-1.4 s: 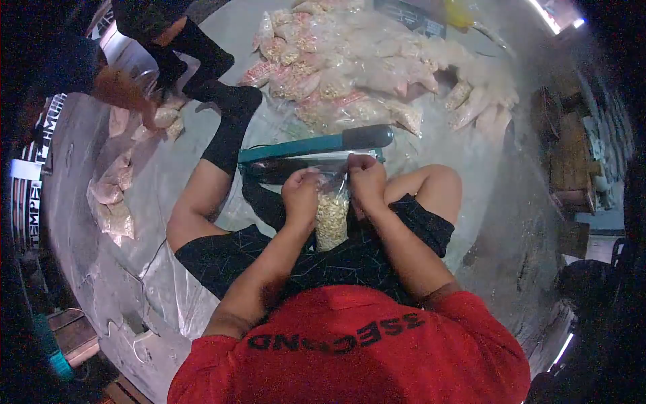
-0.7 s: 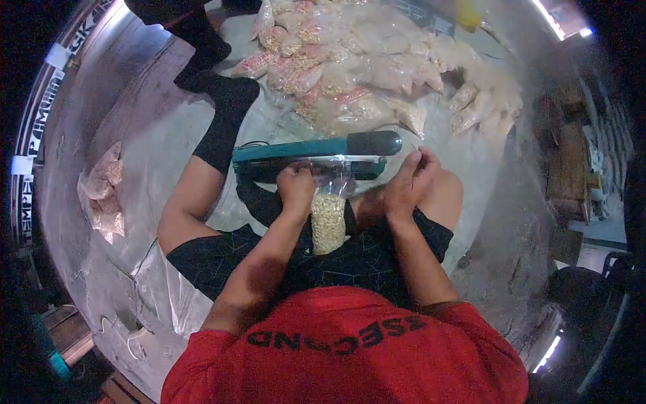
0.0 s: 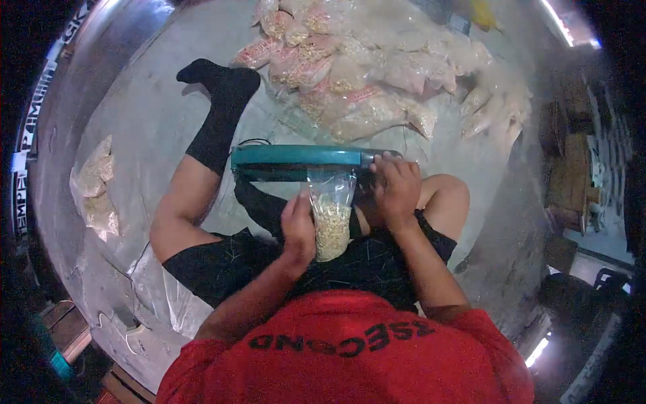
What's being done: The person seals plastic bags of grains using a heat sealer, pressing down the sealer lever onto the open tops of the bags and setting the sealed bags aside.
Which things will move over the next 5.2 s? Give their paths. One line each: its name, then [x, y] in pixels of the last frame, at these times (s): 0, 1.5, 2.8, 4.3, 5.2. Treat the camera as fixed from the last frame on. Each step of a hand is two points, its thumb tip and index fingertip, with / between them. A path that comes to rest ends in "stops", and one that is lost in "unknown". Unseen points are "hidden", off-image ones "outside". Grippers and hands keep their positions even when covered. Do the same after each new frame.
clear bag of grains: [331, 222] [333, 205] [331, 218] [304, 241] [123, 87]
left hand: [306, 198]/[314, 197] [310, 187]/[319, 186] [342, 220]/[338, 207] [246, 232]/[266, 226] [98, 112]/[91, 107]
right hand: [377, 170]/[380, 160] [374, 176]/[379, 168] [347, 257]/[359, 226] [316, 298]/[315, 286] outside/[359, 367]

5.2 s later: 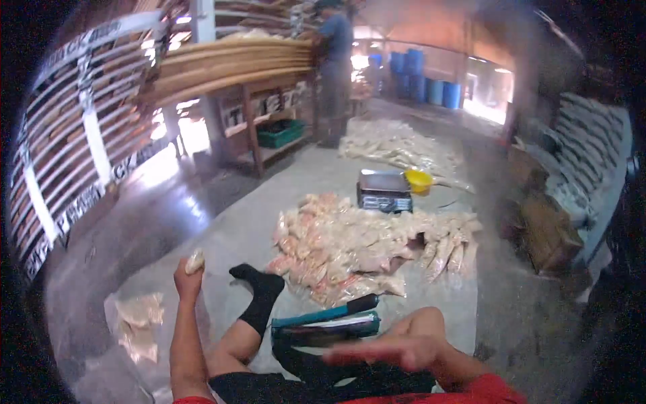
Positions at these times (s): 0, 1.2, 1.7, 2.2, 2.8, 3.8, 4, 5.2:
clear bag of grains: [195, 262] [205, 282] stops
clear bag of grains: hidden [469, 244] [475, 222] [380, 354] [343, 371] [340, 363] [335, 359] [338, 357]
left hand: [201, 264]/[194, 259] [271, 343]/[250, 324] [267, 342]/[244, 328] [385, 366]/[377, 347] [333, 361]/[327, 358] [321, 355]/[320, 356] [314, 344]/[315, 343] [323, 340]/[320, 338]
right hand: [401, 346]/[341, 339] [468, 243]/[477, 240] [484, 219]/[487, 218] [395, 330]/[399, 331] [351, 356]/[348, 354] [358, 347]/[360, 347] [353, 339]/[354, 341] [351, 332]/[350, 331]

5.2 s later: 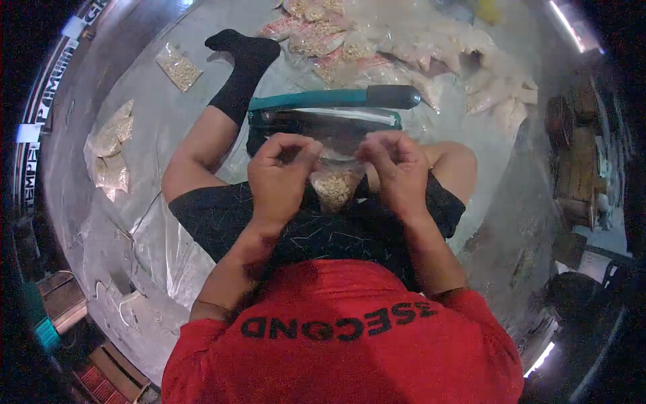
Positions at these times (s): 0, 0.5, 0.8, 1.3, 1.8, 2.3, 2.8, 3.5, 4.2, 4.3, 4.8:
teal heat sealer lever: [335, 98] [335, 98] [335, 98] [335, 98] [335, 98] [335, 98] [335, 98] [329, 107] [320, 112] stops
clear bag of grains: [335, 183] [341, 181] [338, 180] [337, 175] [337, 181] [334, 176] [336, 179] [340, 186] [347, 175] [347, 175] [352, 179]
left hand: [316, 147]/[312, 142] [321, 149]/[318, 142] [317, 141]/[313, 140] [321, 116]/[323, 119] [324, 121]/[331, 123] [320, 121]/[326, 119] [322, 123]/[326, 123] [324, 120]/[328, 127] [327, 124]/[333, 129] [327, 124]/[334, 129] [335, 130]/[341, 138]
right hand: [367, 143]/[366, 141] [370, 145]/[378, 142] [368, 137]/[366, 135] [370, 123]/[363, 130] [364, 126]/[364, 126] [360, 120]/[361, 123] [385, 109]/[385, 117] [375, 94]/[378, 97] [376, 98]/[376, 102] [375, 99]/[376, 102] [376, 97]/[380, 98]

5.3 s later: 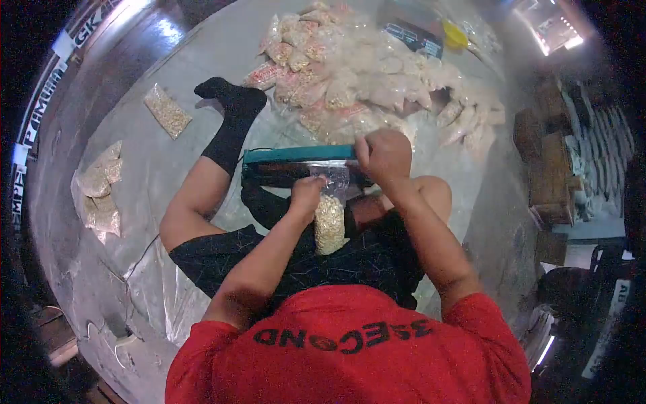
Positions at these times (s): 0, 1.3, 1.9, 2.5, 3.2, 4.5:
clear bag of grains: [329, 215] [319, 240] [120, 97] [143, 122] stops
clear bag of grains: hidden hidden hidden [462, 130] [400, 209] [347, 226]
left hand: [324, 179]/[329, 184] [263, 214]/[281, 212] [139, 95]/[137, 92] [302, 220]/[296, 216] [377, 246]/[374, 203] [324, 198]/[321, 196]
right hand: [361, 142]/[371, 145] [325, 276]/[320, 276] [421, 183]/[425, 179] [446, 145]/[448, 141] [434, 200]/[443, 190] [380, 186]/[379, 175]

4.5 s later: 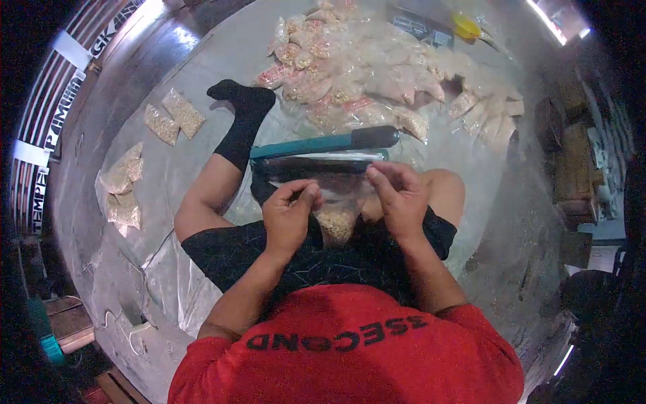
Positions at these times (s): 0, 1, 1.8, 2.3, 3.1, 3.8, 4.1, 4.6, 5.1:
teal heat sealer lever: [325, 142] [325, 142] [325, 142] [325, 142] [317, 150] [309, 154] [309, 152] [314, 151] [322, 145]
clear bag of grains: [338, 215] [337, 214] [335, 215] [337, 215] [347, 221] [353, 211] [353, 211] [347, 215] [348, 208]
left hand: [314, 187]/[314, 185] [324, 168]/[331, 171] [319, 174]/[324, 176] [319, 175]/[323, 175] [320, 180]/[323, 182] [325, 178]/[329, 180] [323, 176]/[331, 181] [328, 175]/[333, 177] [330, 175]/[335, 175]
right hand: [372, 173]/[372, 163] [359, 167]/[358, 169] [354, 168]/[355, 169] [394, 142]/[408, 126] [374, 155]/[372, 154] [369, 151]/[373, 147] [366, 154]/[372, 145] [367, 151]/[369, 140] [364, 195]/[390, 162]

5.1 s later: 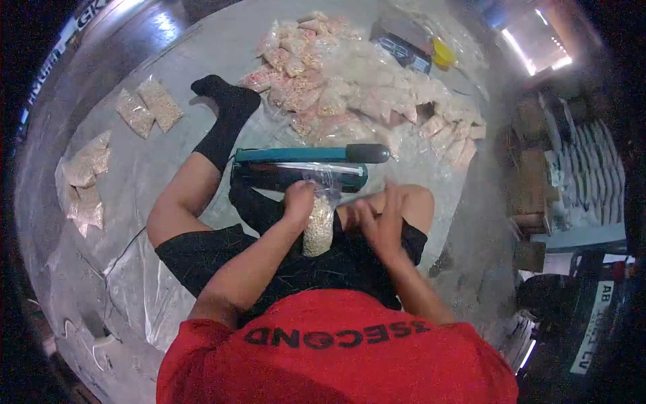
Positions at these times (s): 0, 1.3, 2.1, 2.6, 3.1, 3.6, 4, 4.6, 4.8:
clear bag of grains: [319, 217] [312, 234] [122, 76] [142, 101] stops
clear bag of grains: hidden hidden hidden [474, 157] [476, 152] [501, 130] [390, 217] [329, 251] [327, 240]
left hand: [312, 185]/[317, 185] [259, 212]/[280, 211] [135, 79]/[131, 79] [224, 209]/[211, 189] [253, 223]/[242, 215] [316, 209]/[313, 200] [377, 246]/[370, 217] [306, 232]/[308, 228] [295, 207]/[296, 210]
right hand: [357, 206]/[384, 178] [330, 283]/[323, 273] [363, 234]/[363, 225] [415, 141]/[423, 145] [462, 142]/[473, 145] [505, 133]/[506, 132] [425, 202]/[425, 193] [346, 228]/[343, 227] [353, 215]/[349, 215]

